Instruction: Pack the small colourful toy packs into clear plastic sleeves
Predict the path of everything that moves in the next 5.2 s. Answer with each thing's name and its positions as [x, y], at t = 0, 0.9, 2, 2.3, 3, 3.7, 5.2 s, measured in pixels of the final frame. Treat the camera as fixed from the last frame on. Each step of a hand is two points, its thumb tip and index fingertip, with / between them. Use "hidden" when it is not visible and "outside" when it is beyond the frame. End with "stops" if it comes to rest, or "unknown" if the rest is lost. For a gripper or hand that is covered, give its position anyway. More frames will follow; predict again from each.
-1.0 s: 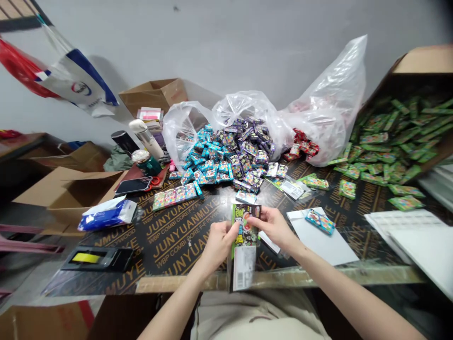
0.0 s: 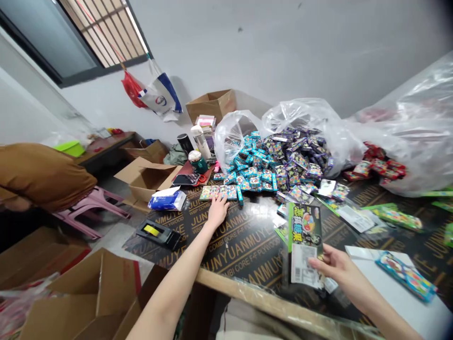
clear sleeve with green and black printed card: [305, 244] [302, 236] [346, 268] [345, 269] [245, 247] [248, 242] [254, 239]
teal toy pack: [239, 195] [239, 195] [239, 195] [239, 195] [246, 197] [297, 239] hidden
left hand: [228, 204]/[227, 195] [285, 226]/[282, 214] [305, 238]/[306, 238] [307, 246]/[310, 249] [222, 236]/[218, 229] [262, 269]/[266, 231] [289, 234]/[290, 238]
right hand: [310, 258]/[300, 241] [304, 240]/[295, 224] [321, 236]/[316, 237] [331, 252]/[320, 239] [247, 206]/[250, 200] [296, 254]/[293, 226] [290, 259]/[286, 225]

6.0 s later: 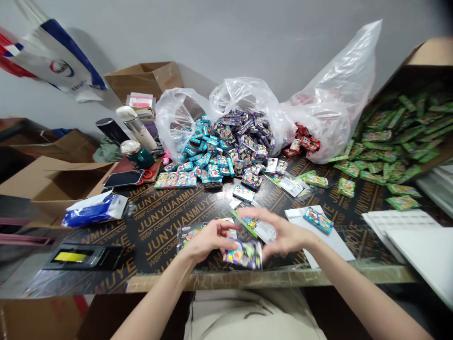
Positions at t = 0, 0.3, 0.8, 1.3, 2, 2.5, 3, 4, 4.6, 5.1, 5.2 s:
clear sleeve with green and black printed card: [195, 237] [195, 237] [219, 235] [227, 225] [223, 231] hidden hidden [209, 241] [209, 241] [213, 239] [224, 232]
purple toy pack: [243, 253] [245, 226] [248, 233] hidden hidden hidden hidden hidden hidden hidden hidden
red toy pack: hidden hidden hidden hidden hidden hidden hidden [258, 222] [259, 237] [256, 231] [268, 222]
left hand: [239, 242]/[241, 227] [237, 225]/[235, 222] [226, 251]/[226, 212] [233, 238]/[228, 205] [231, 239]/[232, 215] unknown
right hand: [260, 248]/[246, 213] [247, 239]/[246, 204] [254, 249]/[248, 211] [272, 203]/[275, 183] [291, 158]/[292, 149] unknown

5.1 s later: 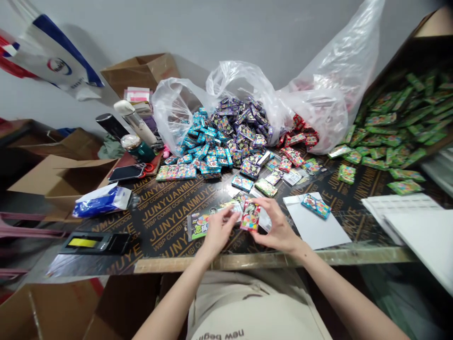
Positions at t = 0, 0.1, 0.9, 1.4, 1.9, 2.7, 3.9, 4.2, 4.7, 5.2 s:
clear sleeve with green and black printed card: [209, 223] [220, 217] [239, 211] [228, 218] [210, 221] [223, 220] [258, 221] [260, 222] [265, 221] [267, 220]
red toy pack: [251, 215] [263, 207] hidden hidden hidden hidden hidden hidden hidden hidden
green toy pack: [349, 170] [349, 170] [349, 170] [340, 162] [263, 215] [254, 217] hidden hidden hidden hidden
left hand: [240, 216]/[239, 208] [238, 224]/[231, 199] [242, 223]/[236, 191] [237, 226]/[238, 200] [258, 217]/[257, 213] [229, 238]/[230, 201] [249, 194]/[249, 190] [254, 192]/[253, 191] [258, 202]/[261, 204] [260, 198]/[264, 203]
right hand: [258, 228]/[254, 200] [263, 219]/[261, 195] [273, 204]/[272, 183] [335, 176]/[336, 156] [274, 200]/[253, 220] [258, 229]/[256, 202] [263, 191]/[264, 182] [268, 191]/[265, 189] [272, 201]/[268, 199] [296, 194]/[301, 195]

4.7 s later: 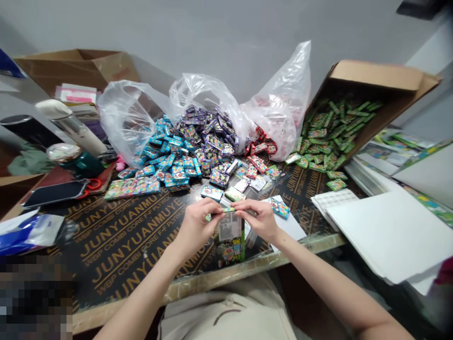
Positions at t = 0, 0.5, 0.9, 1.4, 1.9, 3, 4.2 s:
clear sleeve with green and black printed card: [230, 236] [233, 235] [231, 236] [230, 240] [229, 238] [202, 224] [200, 250]
left hand: [225, 215]/[228, 216] [227, 211]/[232, 215] [226, 211]/[231, 214] [222, 216]/[227, 217] [226, 211]/[227, 208] [200, 210]/[197, 192] [207, 225]/[216, 223]
right hand: [239, 213]/[235, 210] [263, 200]/[267, 201] [265, 200]/[266, 201] [235, 208]/[238, 207] [228, 197]/[227, 190] [285, 189]/[285, 188] [224, 197]/[228, 197]

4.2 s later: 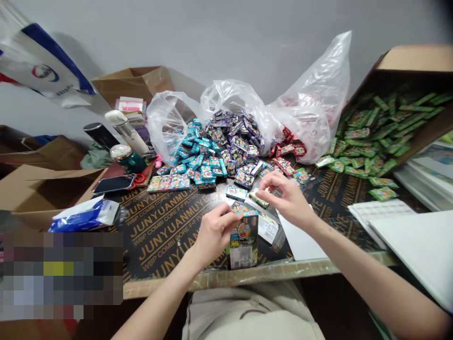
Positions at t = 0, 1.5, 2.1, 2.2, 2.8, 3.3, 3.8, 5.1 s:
clear sleeve with green and black printed card: [243, 240] [163, 184] stops
clear sleeve with green and black printed card: [266, 227] [241, 221] [220, 226] [228, 238] [229, 251] [229, 227] [246, 227] [244, 241]
left hand: [237, 221]/[245, 220] [176, 193]/[181, 181] [224, 214]/[239, 212] [226, 219]/[243, 220] [236, 226]/[241, 222] [223, 212]/[222, 225] [236, 207]/[242, 204] [239, 232]/[246, 228]
right hand: [256, 196]/[259, 196] [247, 237]/[242, 216] [233, 236]/[224, 216] [241, 220]/[237, 202] [244, 216]/[246, 193] [240, 233]/[235, 225] [259, 193]/[253, 199] [259, 225]/[252, 221]

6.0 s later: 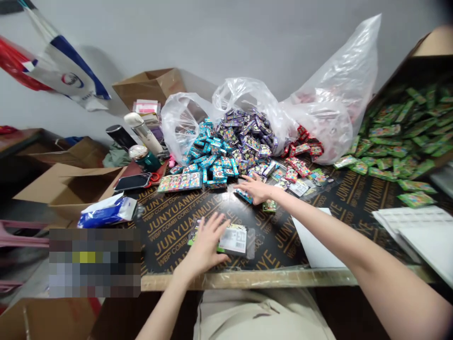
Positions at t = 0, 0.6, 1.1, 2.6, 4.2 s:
clear sleeve with green and black printed card: [225, 237] [228, 226] [226, 226] [231, 225] [240, 224]
teal toy pack: [243, 195] [260, 224] hidden hidden hidden
purple toy pack: [257, 180] [257, 180] [257, 180] [249, 219] hidden
red toy pack: hidden [298, 165] [298, 165] [298, 165] [275, 225]
left hand: [224, 253]/[228, 222] [241, 241]/[240, 204] [241, 239]/[236, 203] [241, 239]/[233, 202] [251, 237]/[250, 200]
right hand: [254, 203]/[234, 189] [263, 242]/[252, 212] [258, 196]/[259, 181] [260, 229]/[265, 197] [274, 235]/[259, 204]

